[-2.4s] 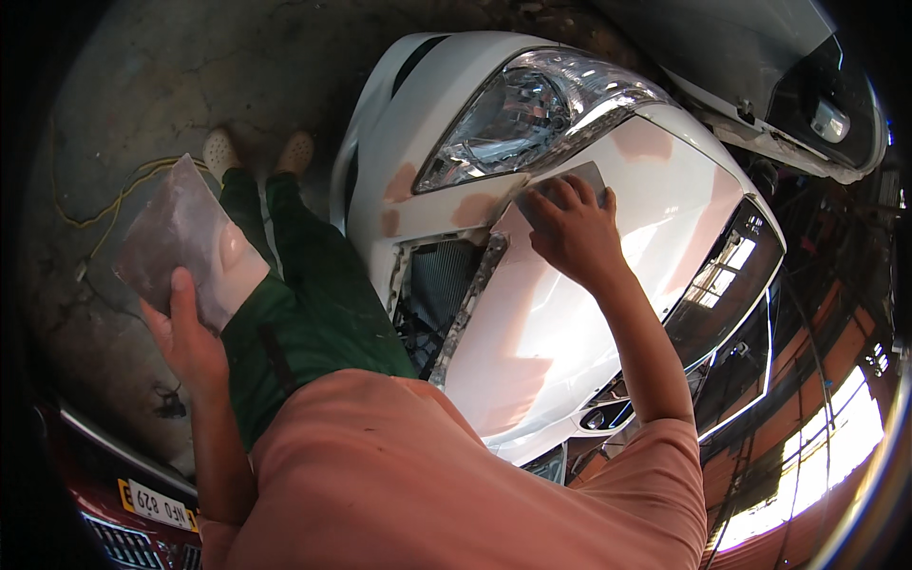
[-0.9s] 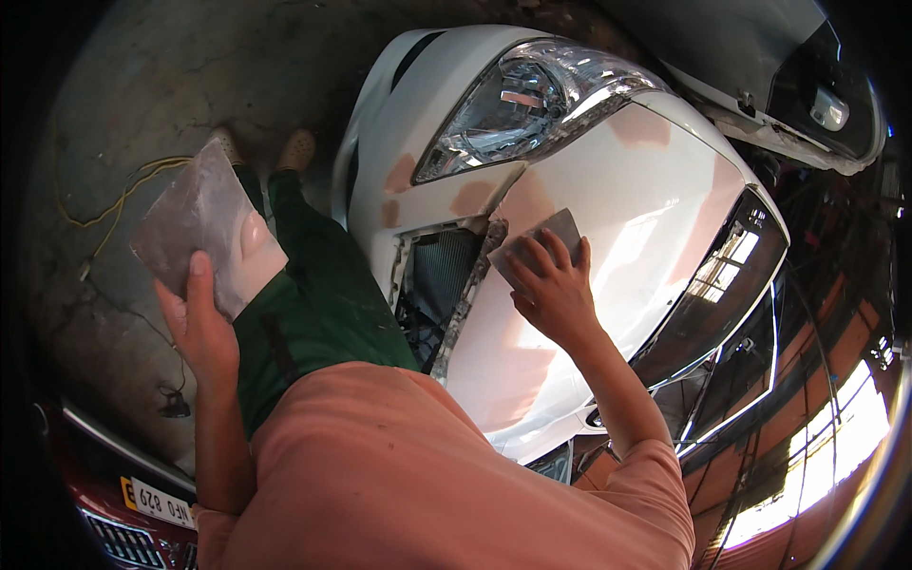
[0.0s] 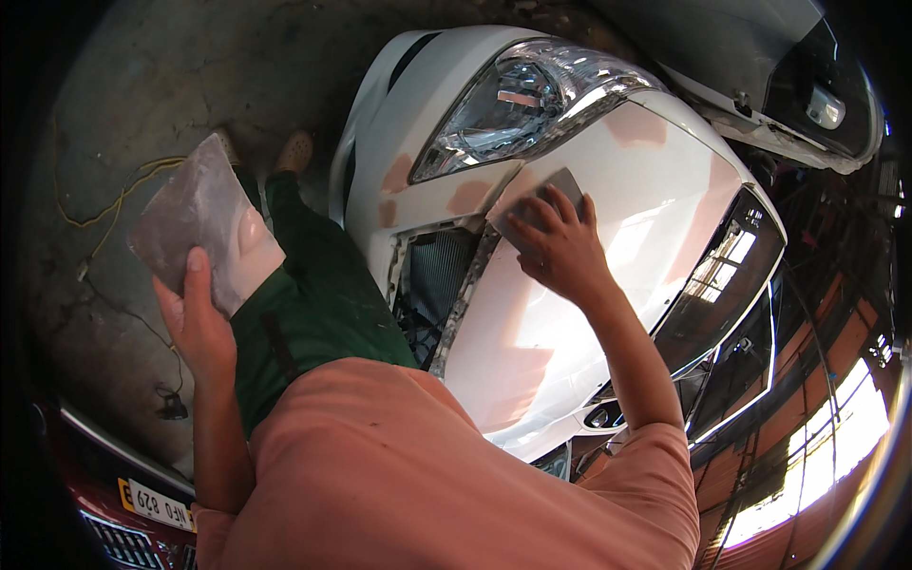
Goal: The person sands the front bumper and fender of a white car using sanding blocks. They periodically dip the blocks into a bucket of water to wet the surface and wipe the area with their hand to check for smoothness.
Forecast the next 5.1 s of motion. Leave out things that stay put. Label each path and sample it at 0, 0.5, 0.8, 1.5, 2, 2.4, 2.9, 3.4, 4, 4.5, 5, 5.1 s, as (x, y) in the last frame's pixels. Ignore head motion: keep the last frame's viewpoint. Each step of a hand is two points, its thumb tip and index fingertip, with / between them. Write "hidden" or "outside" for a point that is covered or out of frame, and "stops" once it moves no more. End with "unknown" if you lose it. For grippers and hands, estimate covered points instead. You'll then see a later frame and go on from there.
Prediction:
large metal plate with pink filler: (205, 227) (198, 234) (200, 227) (232, 200) (488, 315) (212, 281) (113, 254) (100, 208) (47, 229) hidden hidden hidden
small metal filler spreader: (536, 208) (544, 183) (533, 211) (637, 329) (559, 436) (578, 241) (547, 265) (542, 261) (536, 181) (515, 190) (490, 222) (518, 222)
left hand: (189, 250)/(174, 226) (181, 257)/(170, 236) (184, 251)/(172, 231) (194, 229)/(198, 179) (483, 298)/(486, 252) unknown
right hand: (529, 256)/(515, 219) (528, 223)/(516, 191) (524, 257)/(510, 225) (635, 391)/(651, 292) (501, 450)/(593, 453) (558, 254)/(554, 225) (538, 283)/(530, 263) (558, 288)/(556, 265) (554, 156)/(564, 141) (521, 171)/(523, 164) (502, 198)/(502, 190) (531, 201)/(534, 160)

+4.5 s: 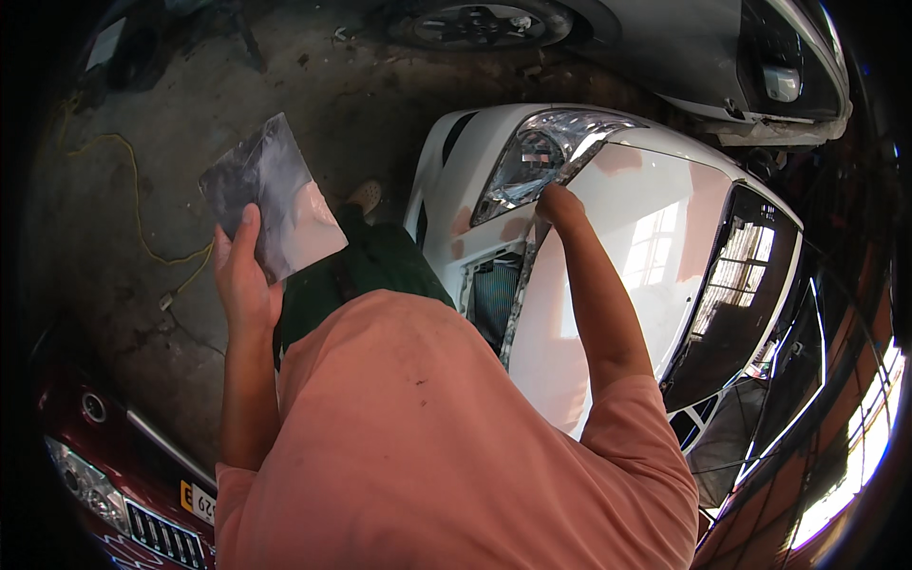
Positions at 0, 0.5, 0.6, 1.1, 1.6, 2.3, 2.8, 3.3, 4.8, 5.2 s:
large metal plate with pink filler: (272, 199) (262, 203) (267, 200) (512, 198) (543, 97) (672, 253) (639, 257) (640, 223) hidden (635, 222)
small metal filler spreader: (543, 222) (528, 243) (544, 236) (591, 270) (502, 235) (513, 281) (489, 219) (498, 214) (508, 208) (517, 200)
left hand: (248, 206)/(248, 186) (238, 210)/(239, 189) (245, 203)/(248, 185) (504, 172)/(504, 151) (560, 72)/(536, 26) (691, 253)/(684, 239) (659, 261)/(647, 263) (658, 231)/(646, 232) unknown
right hand: (544, 209)/(546, 205) (533, 225)/(533, 222) (549, 221)/(548, 197) (573, 309)/(611, 293) (498, 265)/(514, 243) (517, 295)/(515, 287) (485, 233)/(479, 235) (491, 228)/(483, 232) (499, 221)/(493, 225) (509, 211)/(506, 213)

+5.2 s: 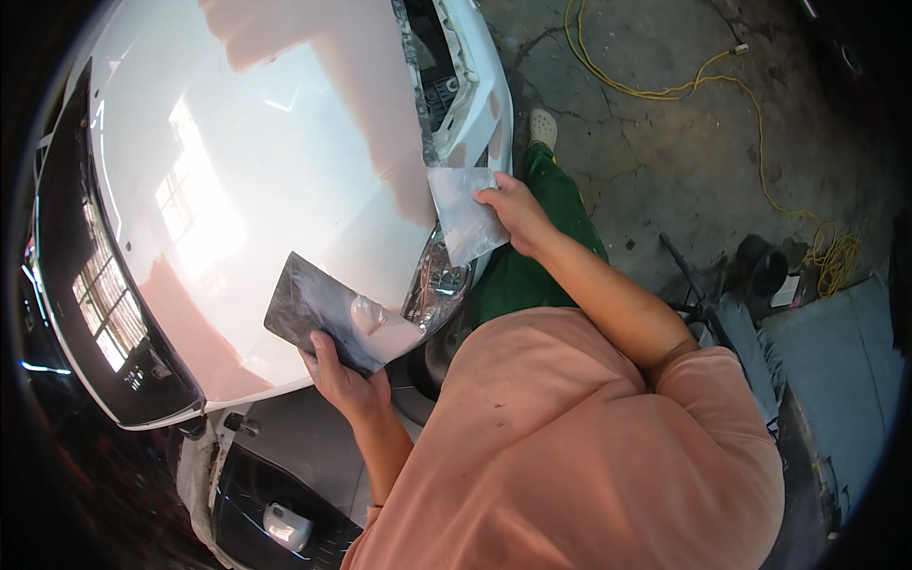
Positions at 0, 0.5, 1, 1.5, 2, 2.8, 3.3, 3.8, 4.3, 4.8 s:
large metal plate with pink filler: (338, 316) (332, 315) (336, 309) (343, 303) (456, 265) (322, 368) (327, 368) (337, 364) (352, 357) (330, 320)
small metal filler spreader: (467, 212) (438, 223) (431, 187) (617, 83) (532, 309) (489, 153) (506, 144) (504, 139) (566, 127) (631, 119)
left hand: (311, 336)/(306, 304) (307, 334)/(301, 303) (310, 326)/(305, 296) (312, 323)/(313, 290) (436, 269)/(442, 236) (304, 391)/(297, 351) (307, 389)/(299, 351) (315, 386)/(310, 347) (332, 381)/(322, 346) (319, 340)/(313, 304)
right hand: (476, 195)/(468, 185) (454, 213)/(438, 208) (454, 176)/(435, 176) (638, 83)/(633, 62) (545, 338)/(502, 325) (493, 174)/(452, 167) (510, 161)/(470, 153) (504, 161)/(465, 152) (563, 148)/(538, 132) (660, 156)/(639, 124)

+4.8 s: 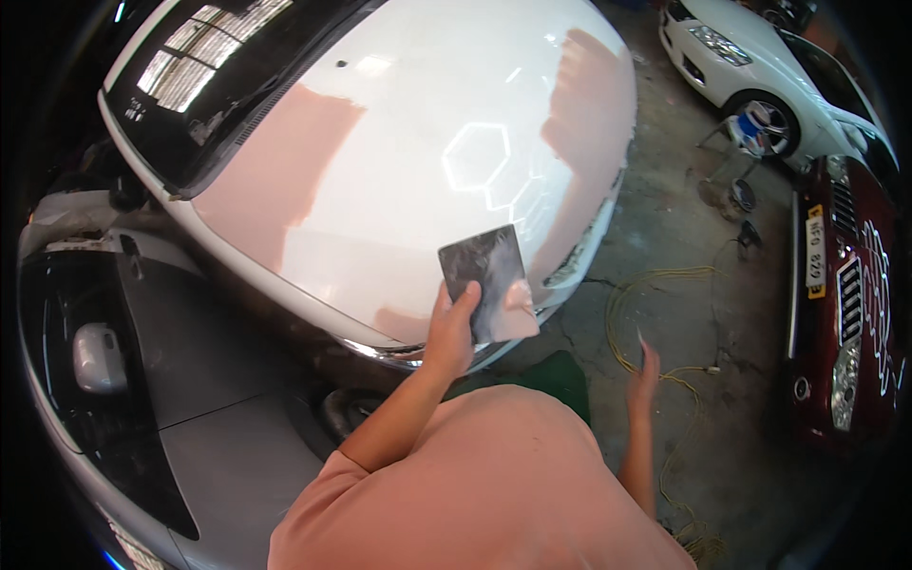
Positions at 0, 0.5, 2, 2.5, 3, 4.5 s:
large metal plate with pink filler: (489, 284) (622, 290) (701, 287) (742, 175) (734, 123) outside
small metal filler spreader: (641, 346) (655, 315) (740, 333) (770, 234) (761, 169) outside
left hand: (478, 283)/(478, 267) (621, 296)/(606, 275) (702, 281)/(693, 273) (740, 167)/(733, 169) (733, 116)/(728, 120) outside
right hand: (640, 375)/(644, 350) (657, 339)/(648, 322) (737, 347)/(748, 324) (769, 249)/(773, 227) (763, 179)/(762, 164) outside

